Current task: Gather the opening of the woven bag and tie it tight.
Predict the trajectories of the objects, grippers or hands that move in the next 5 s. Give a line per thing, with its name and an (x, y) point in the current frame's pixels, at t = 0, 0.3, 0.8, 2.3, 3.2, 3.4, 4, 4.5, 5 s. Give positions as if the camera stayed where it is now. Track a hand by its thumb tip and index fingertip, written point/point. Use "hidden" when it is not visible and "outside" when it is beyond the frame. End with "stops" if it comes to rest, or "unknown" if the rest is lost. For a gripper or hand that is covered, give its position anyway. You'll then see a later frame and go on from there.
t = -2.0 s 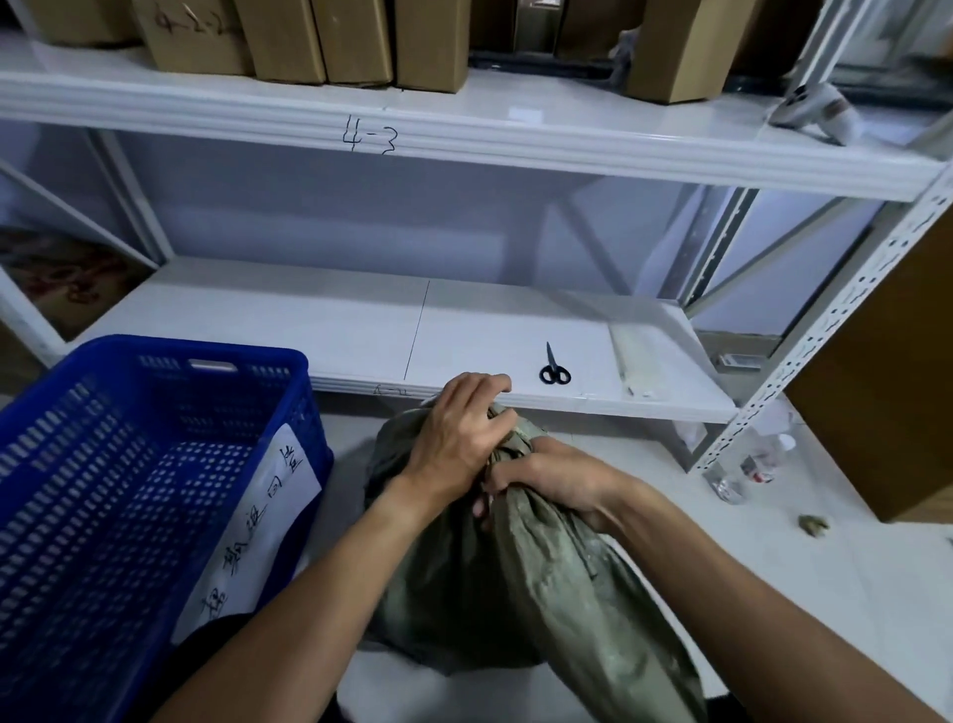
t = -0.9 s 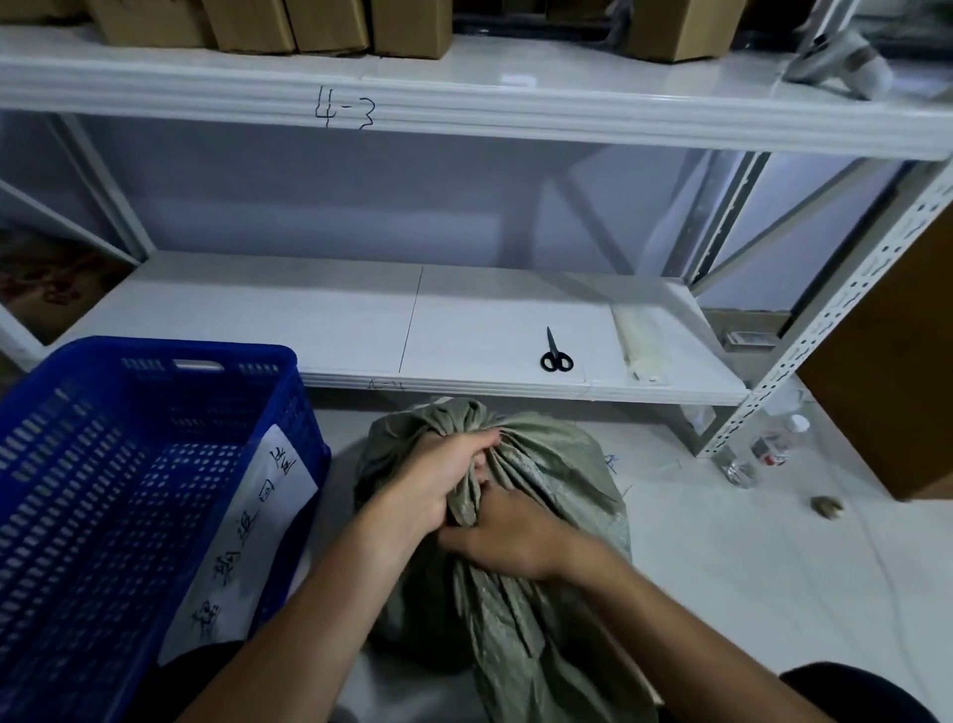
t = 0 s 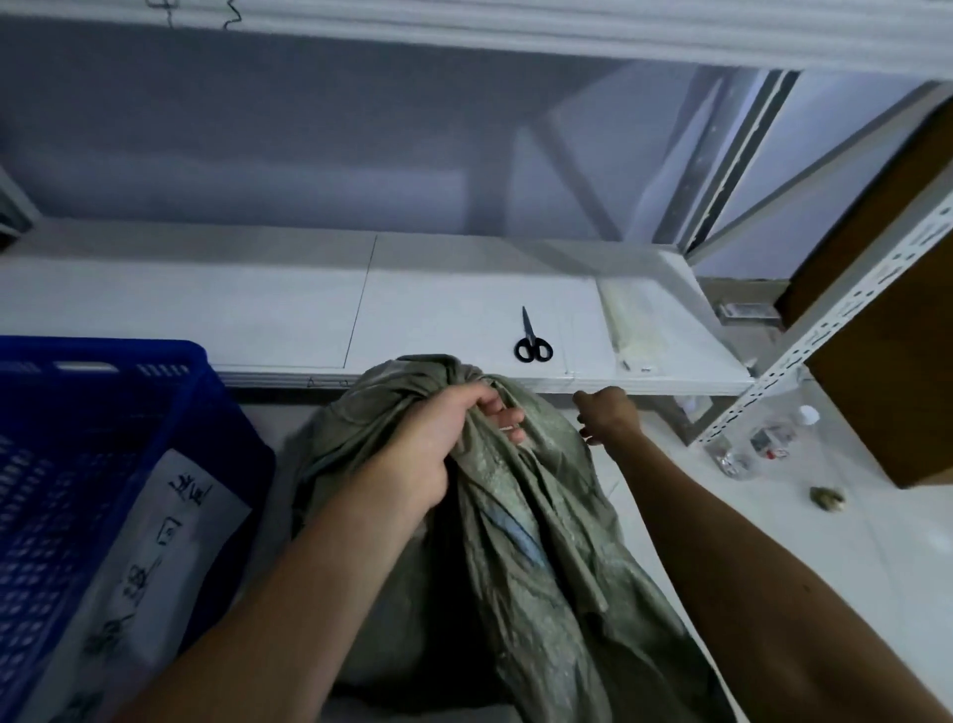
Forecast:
green woven bag: (484, 544) (469, 516) (464, 511) outside outside outside outside outside outside
white zip tie: hidden (569, 362) (575, 352) (365, 528) (367, 520) (364, 523) (498, 507) (540, 662) (548, 582)
left hand: (501, 401)/(504, 414) (512, 388)/(522, 408) (507, 389)/(519, 414) (427, 557)/(432, 563) (440, 561)/(447, 575) (422, 543)/(429, 585) (425, 543)/(410, 602) (389, 543)/(376, 625) (394, 542)/(401, 585)
right hand: (579, 398)/(578, 422) (573, 393)/(577, 410) (583, 388)/(571, 400) (475, 607)/(475, 628) (455, 594)/(435, 579) (431, 648)/(401, 585) (610, 459)/(584, 476) (619, 541)/(651, 627) (538, 647)/(533, 710)

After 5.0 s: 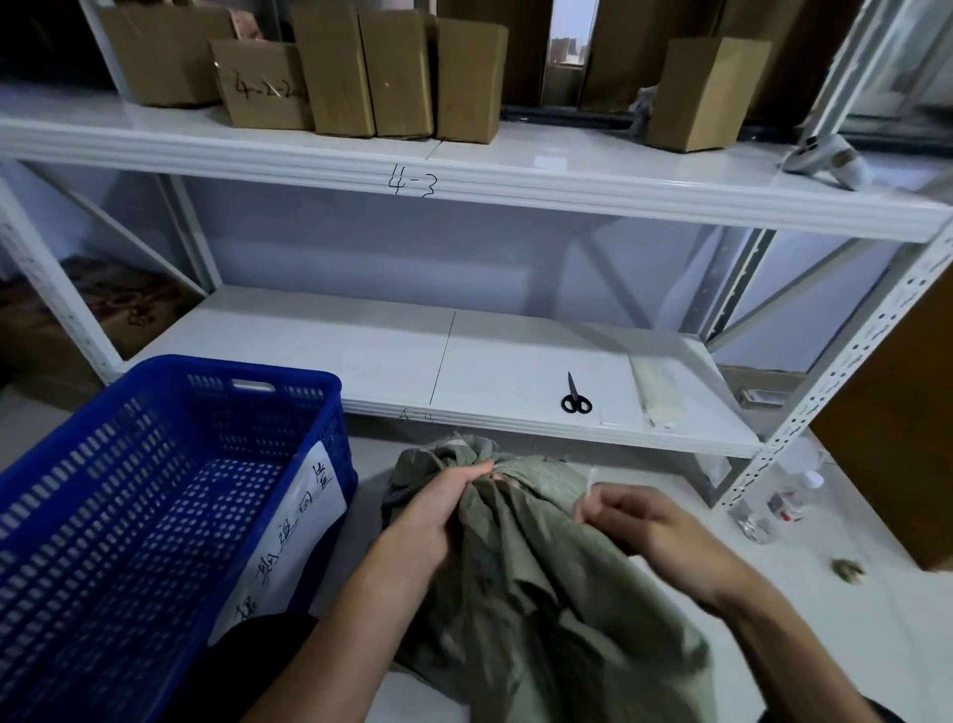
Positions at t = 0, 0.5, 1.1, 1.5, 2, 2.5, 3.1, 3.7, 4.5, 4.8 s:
green woven bag: (529, 581) (516, 593) (517, 603) (507, 606) (511, 607) (514, 607) (513, 604) (517, 603) (511, 597) (509, 598)
white zip tie: (588, 486) (534, 474) (517, 484) (496, 525) (506, 502) (496, 503) (455, 482) (519, 476) (520, 474) (505, 473)
left hand: (498, 472)/(506, 488) (510, 481)/(530, 509) (504, 488)/(510, 538) (472, 534)/(466, 566) (512, 625)/(521, 644) (484, 517)/(497, 539) (466, 501)/(469, 507) (517, 504)/(513, 525) (514, 498)/(515, 515) (497, 499)/(510, 503)
right hand: (583, 506)/(581, 531) (526, 487)/(512, 511) (486, 534)/(500, 545) (507, 522)/(522, 526) (509, 499)/(515, 508) (508, 502)/(509, 516) (507, 508)/(509, 523) (516, 535)/(529, 553) (523, 525)/(530, 553) (538, 517)/(525, 527)

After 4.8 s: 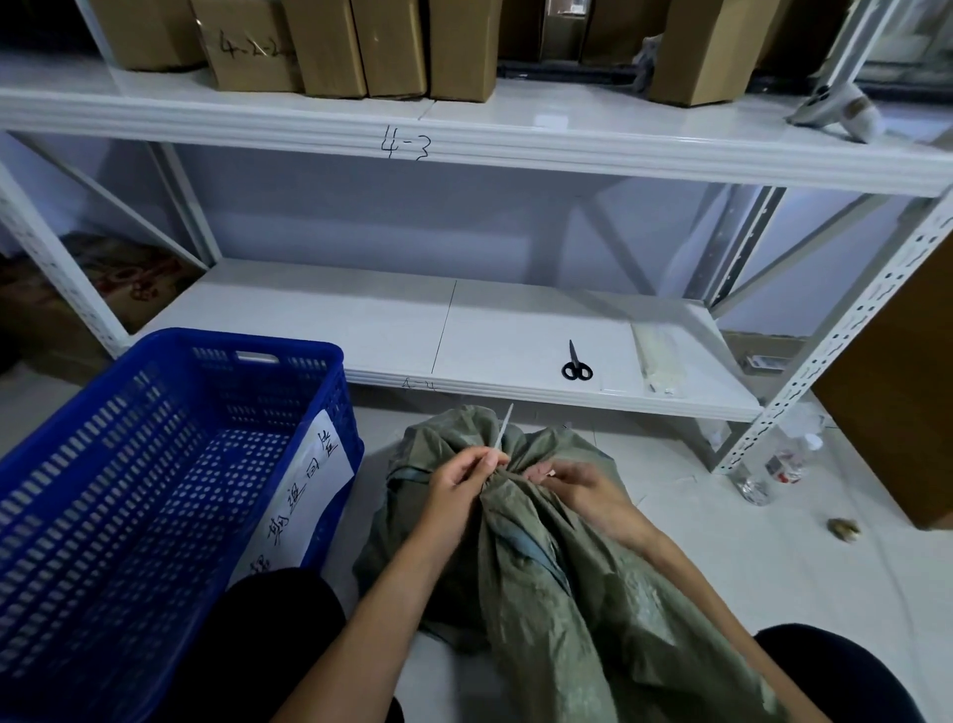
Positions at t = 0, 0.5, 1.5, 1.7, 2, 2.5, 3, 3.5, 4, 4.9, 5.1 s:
green woven bag: (506, 552) (516, 556) (517, 561) (523, 562) (515, 562) (513, 561) (513, 560) (513, 561) (512, 558) (517, 549) (517, 550)
white zip tie: (502, 435) (521, 459) (513, 455) (520, 463) (518, 464) (520, 463) (522, 464) (519, 468) (524, 461) (533, 457) (537, 456)
left hand: (495, 460)/(508, 464) (500, 475)/(516, 488) (498, 479)/(511, 477) (504, 472)/(513, 483) (502, 466)/(513, 479) (507, 464)/(519, 478) (507, 464)/(521, 480) (512, 471)/(518, 477) (518, 465)/(520, 461) (526, 456)/(530, 456) (519, 454)/(522, 456)
right hand: (534, 477)/(522, 485) (544, 474)/(528, 474) (535, 471)/(521, 471) (537, 468)/(522, 470) (538, 465)/(524, 473) (536, 465)/(534, 483) (532, 467)/(532, 481) (523, 473)/(522, 476) (521, 469)/(521, 469) (549, 450)/(535, 471) (559, 446)/(545, 463)

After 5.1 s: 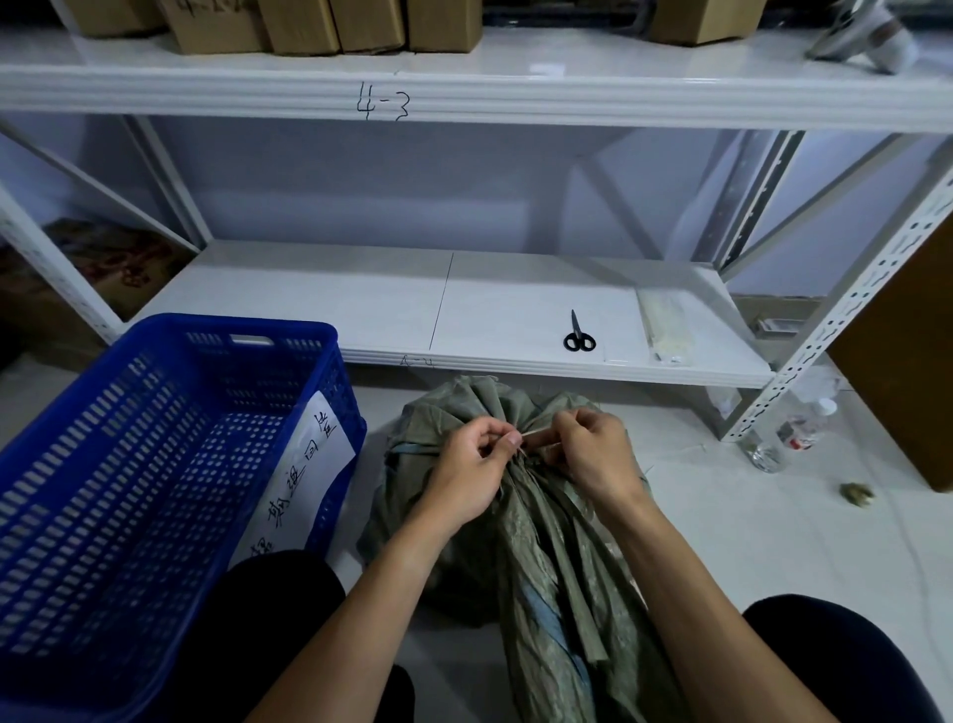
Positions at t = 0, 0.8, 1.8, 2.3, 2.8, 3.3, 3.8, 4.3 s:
white zip tie: (533, 432) (523, 419) (520, 407) (518, 401) (516, 407) (509, 404) (516, 405) (510, 393)
left hand: (514, 432)/(518, 433) (507, 423)/(505, 427) (500, 419)/(498, 422) (500, 417)/(501, 417) (499, 419)/(493, 423) (490, 416)/(493, 418) (502, 420)/(501, 418) (509, 408)/(506, 408)
right hand: (556, 422)/(541, 440) (498, 490)/(521, 502) (514, 411)/(511, 431) (517, 409)/(519, 431) (546, 379)/(549, 402) (538, 372)/(538, 400) (536, 373)/(537, 403) (516, 367)/(527, 395)

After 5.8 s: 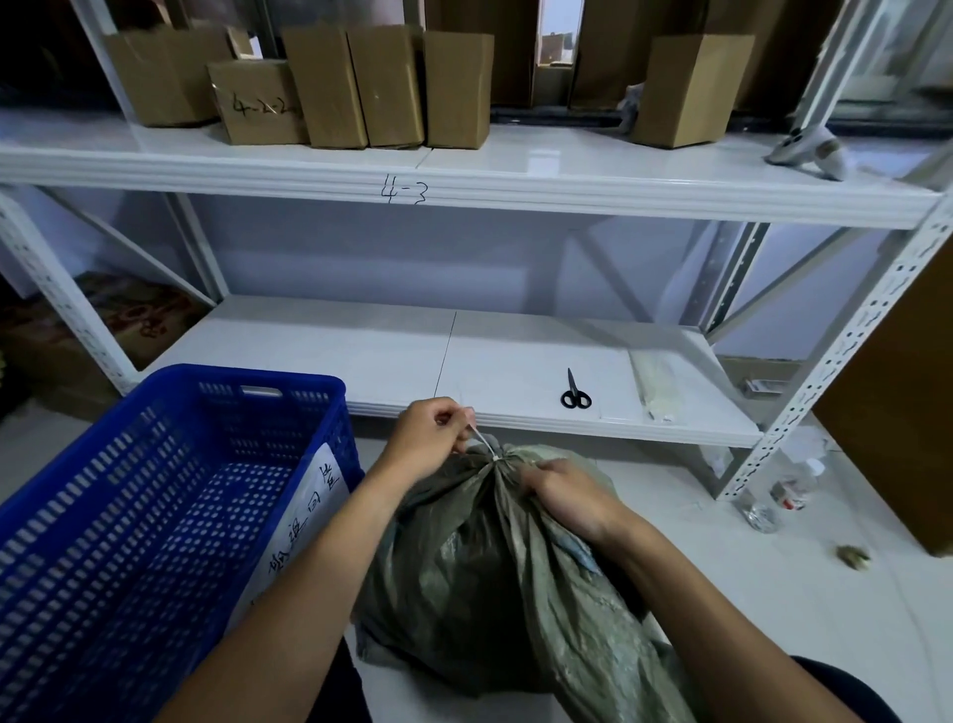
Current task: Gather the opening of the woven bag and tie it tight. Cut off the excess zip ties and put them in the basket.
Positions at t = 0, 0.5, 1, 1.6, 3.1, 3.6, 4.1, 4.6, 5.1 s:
white zip tie: (485, 444) (493, 447) (513, 451) (524, 417) (496, 480) (474, 466) (486, 454) stops
black-handled scissors: (573, 392) (573, 392) (573, 392) (571, 385) (570, 478) (557, 481) (557, 494) (520, 483) (511, 474)
left hand: (470, 412)/(473, 428) (494, 402)/(487, 421) (537, 409)/(532, 417) (539, 400)/(537, 406) (504, 456)/(509, 464) (459, 438)/(464, 439) (483, 421)/(487, 421) (498, 422)/(500, 424) (491, 422)/(494, 421)
right hand: (520, 475)/(520, 499) (509, 470)/(509, 486) (562, 415)/(561, 427) (572, 394)/(578, 403) (586, 503)/(592, 513) (560, 517)/(558, 518) (549, 511)/(571, 508) (512, 493)/(547, 486) (510, 486)/(542, 480)

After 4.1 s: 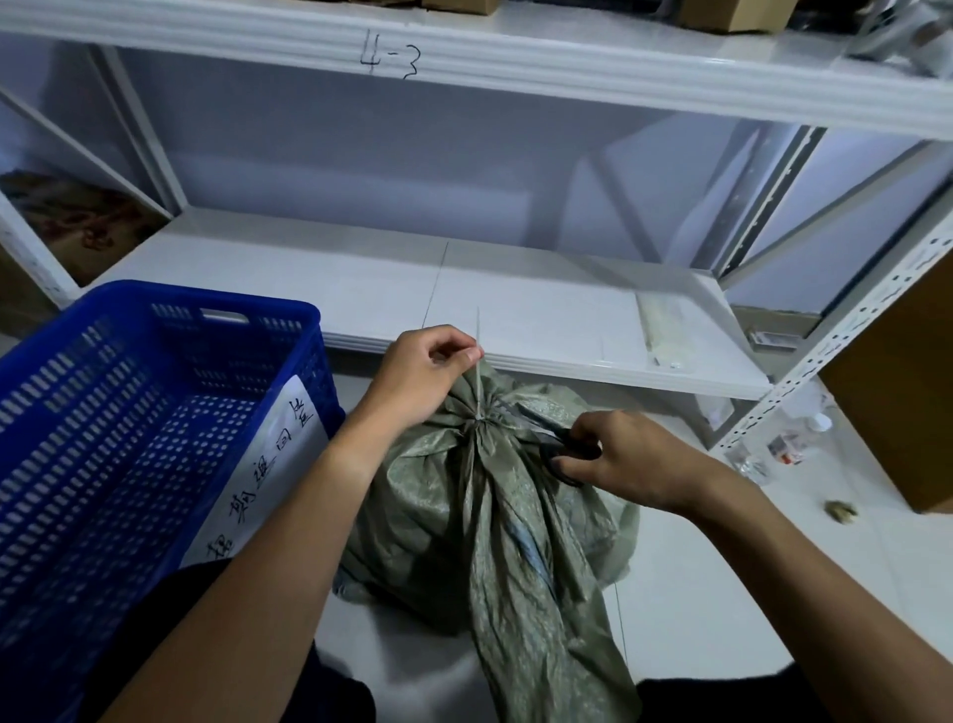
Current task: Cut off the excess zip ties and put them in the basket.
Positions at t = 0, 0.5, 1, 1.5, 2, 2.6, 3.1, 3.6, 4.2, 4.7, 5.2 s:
white zip tie: (478, 391) (487, 389) (483, 386) (478, 383) (477, 414) stops
black-handled scissors: (563, 438) (518, 425) (509, 414) (503, 414) (533, 416) (535, 372) (508, 359) (555, 329) (555, 331) (542, 341) (550, 331)
white zip tie tail piece: hidden hidden hidden hidden (450, 334) (523, 358) (507, 347) (551, 311) (537, 387) hidden hidden
left hand: (478, 351)/(482, 351) (496, 353)/(498, 355) (488, 353)/(491, 352) (481, 345)/(484, 347) (440, 307)/(448, 309) (516, 350)/(524, 347) (500, 330)/(508, 333) (548, 296)/(551, 295) (531, 374)/(529, 376) (518, 338)/(516, 350) (485, 338)/(497, 342)
right hand: (551, 458)/(576, 455) (509, 436)/(549, 429) (506, 427)/(543, 422) (510, 430)/(537, 424) (534, 419)/(558, 412) (534, 380)/(537, 379) (559, 344)/(566, 338) (572, 335)/(566, 343) (566, 338)/(559, 343) (551, 351)/(548, 356) (567, 367)/(572, 362)

